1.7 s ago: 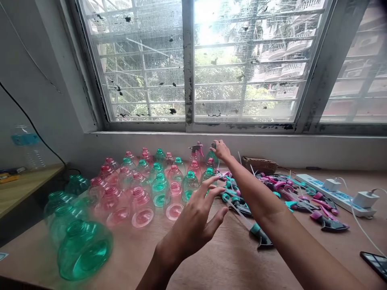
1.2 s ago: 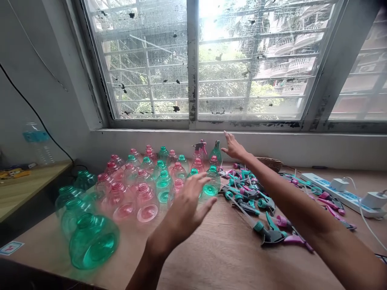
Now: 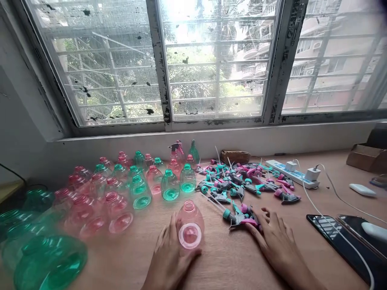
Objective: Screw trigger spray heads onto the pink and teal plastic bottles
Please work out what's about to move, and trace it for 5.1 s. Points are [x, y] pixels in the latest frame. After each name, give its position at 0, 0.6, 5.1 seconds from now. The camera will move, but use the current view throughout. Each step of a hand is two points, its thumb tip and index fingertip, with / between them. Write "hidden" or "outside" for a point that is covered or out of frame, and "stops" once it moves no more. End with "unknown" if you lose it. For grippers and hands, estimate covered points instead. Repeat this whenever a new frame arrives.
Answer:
pink plastic bottle: [190, 226] [200, 231] [207, 251]
pink and grey trigger spray head: [250, 217] [265, 204] hidden
left hand: [194, 244]/[178, 213] [201, 247]/[182, 217] [205, 281]/[196, 220]
right hand: [248, 224]/[250, 208] [269, 216]/[261, 203] unknown

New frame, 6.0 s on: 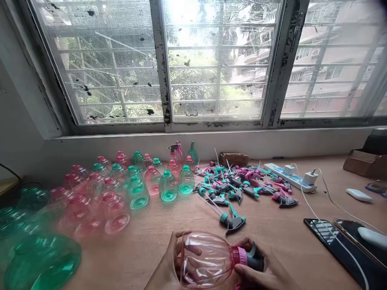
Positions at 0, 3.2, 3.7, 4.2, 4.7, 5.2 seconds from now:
pink plastic bottle: [207, 259] [201, 235] [201, 236] [202, 235] [207, 255] [208, 254]
pink and grey trigger spray head: [252, 259] hidden hidden [244, 270] [246, 256] [247, 253]
left hand: outside/[189, 238] [200, 251]/[196, 221] [199, 236]/[199, 224] [202, 239]/[198, 223] outside/[206, 231] outside/[209, 234]

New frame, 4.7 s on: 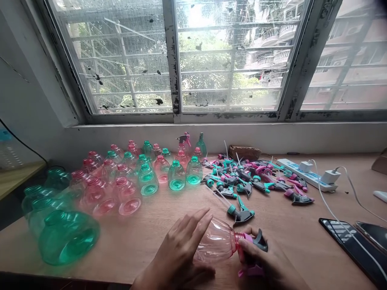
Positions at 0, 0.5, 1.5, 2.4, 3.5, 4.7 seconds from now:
pink plastic bottle: [214, 241] [215, 240] [214, 236] [210, 231] [214, 235] [211, 236]
left hand: [218, 277]/[214, 219] [225, 274]/[217, 222] [220, 273]/[209, 208] [210, 254]/[194, 206] [210, 261]/[192, 207] [210, 261]/[188, 209]
right hand: [238, 238]/[241, 245] [240, 233]/[244, 244] [240, 235]/[242, 244] [239, 241]/[238, 240] [241, 239]/[238, 237] [239, 244]/[237, 237]

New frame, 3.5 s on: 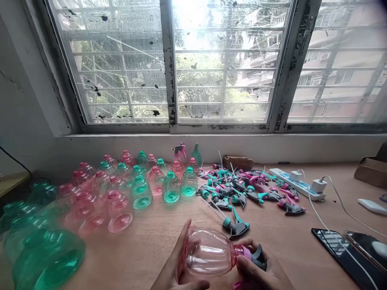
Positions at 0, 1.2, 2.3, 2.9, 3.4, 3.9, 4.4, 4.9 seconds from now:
left hand: [205, 283]/[187, 222] [205, 282]/[183, 224] [198, 279]/[188, 224] [202, 284]/[190, 223] [200, 271]/[188, 224] [200, 274]/[187, 223] [201, 269]/[187, 224] [201, 275]/[187, 223]
right hand: [237, 255]/[235, 253] [235, 261]/[233, 253] [233, 265]/[231, 252] [235, 261]/[234, 255] [235, 259]/[233, 252] [233, 261]/[232, 251] [232, 263]/[232, 253] [235, 257]/[233, 255]

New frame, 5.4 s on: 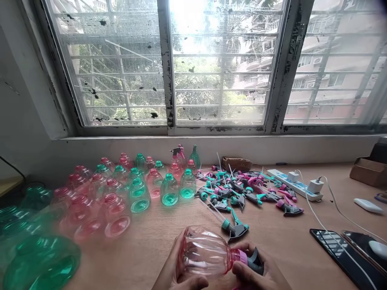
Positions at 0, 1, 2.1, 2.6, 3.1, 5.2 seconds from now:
left hand: [202, 278]/[191, 224] [201, 281]/[185, 228] [202, 277]/[186, 224] [201, 277]/[187, 224] [205, 283]/[186, 225] [201, 287]/[181, 227]

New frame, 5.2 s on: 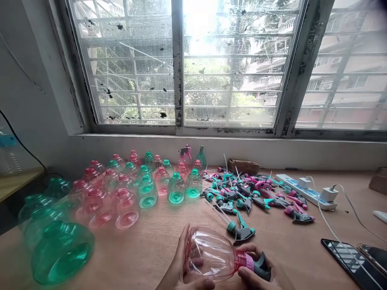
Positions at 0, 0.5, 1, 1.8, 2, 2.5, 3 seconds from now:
left hand: [207, 282]/[187, 224] [205, 279]/[193, 223] [204, 274]/[192, 225] [204, 271]/[194, 224] [205, 279]/[191, 224] [208, 278]/[190, 224] [208, 277]/[192, 224]

